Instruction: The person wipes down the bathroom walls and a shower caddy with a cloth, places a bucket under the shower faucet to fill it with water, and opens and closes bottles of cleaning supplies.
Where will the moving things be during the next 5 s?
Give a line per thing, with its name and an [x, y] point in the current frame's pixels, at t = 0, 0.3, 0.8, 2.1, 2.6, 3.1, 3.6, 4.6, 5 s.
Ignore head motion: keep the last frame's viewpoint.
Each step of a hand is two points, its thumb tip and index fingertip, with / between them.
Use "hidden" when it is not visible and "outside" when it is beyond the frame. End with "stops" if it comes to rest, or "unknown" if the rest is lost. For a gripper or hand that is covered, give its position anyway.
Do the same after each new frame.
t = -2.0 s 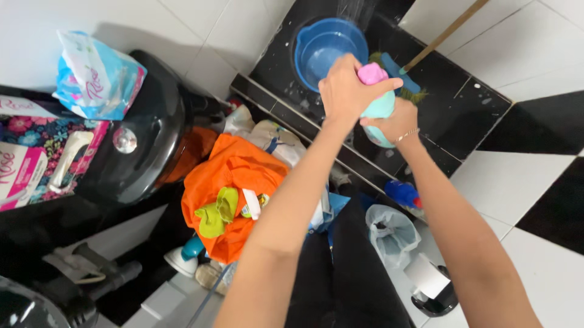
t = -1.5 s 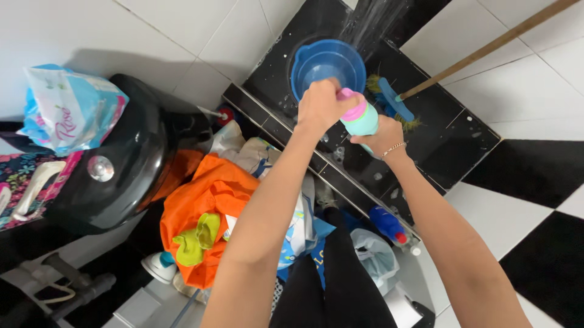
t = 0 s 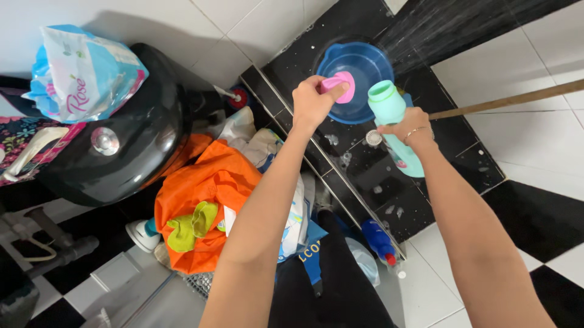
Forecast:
mint green detergent bottle: [396, 128] [394, 126] [388, 127] [389, 129] [392, 128] [382, 135] [398, 210] outside outside
pink bottle cap: [339, 87] [325, 84] [318, 84] [322, 91] [325, 96] [351, 107] [400, 208] outside outside
left hand: [345, 86]/[331, 87] [336, 85]/[322, 84] [332, 88]/[319, 85] [335, 98]/[320, 85] [339, 102]/[326, 87] [362, 109]/[349, 83] [389, 181]/[397, 159] outside outside
right hand: [378, 131]/[397, 118] [380, 129]/[399, 118] [376, 129]/[395, 119] [376, 126]/[396, 119] [378, 125]/[395, 117] [369, 143]/[381, 126] [372, 194]/[392, 187] [424, 311]/[436, 320] [416, 304]/[423, 313]

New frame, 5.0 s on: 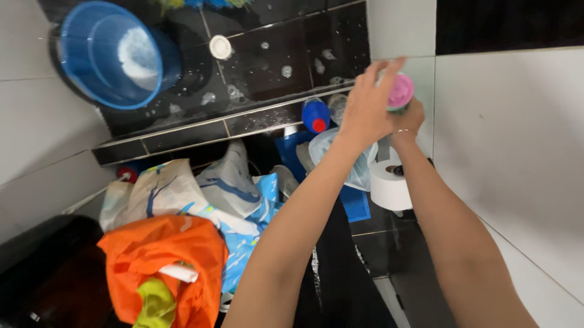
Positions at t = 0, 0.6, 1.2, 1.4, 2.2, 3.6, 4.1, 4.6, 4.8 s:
mint green detergent bottle: [398, 106] [372, 94] [368, 96] [368, 96] [368, 96] hidden hidden hidden hidden
pink bottle cap: [400, 90] [386, 96] [386, 102] [386, 102] [386, 102] hidden hidden hidden hidden
left hand: [381, 115]/[402, 64] [356, 116]/[356, 94] [355, 115]/[353, 95] [341, 112]/[335, 89] outside outside outside outside outside
right hand: [381, 101]/[397, 97] [376, 110]/[391, 105] [379, 125]/[379, 125] [367, 117]/[369, 115] [4, 203]/[11, 184] outside outside outside outside

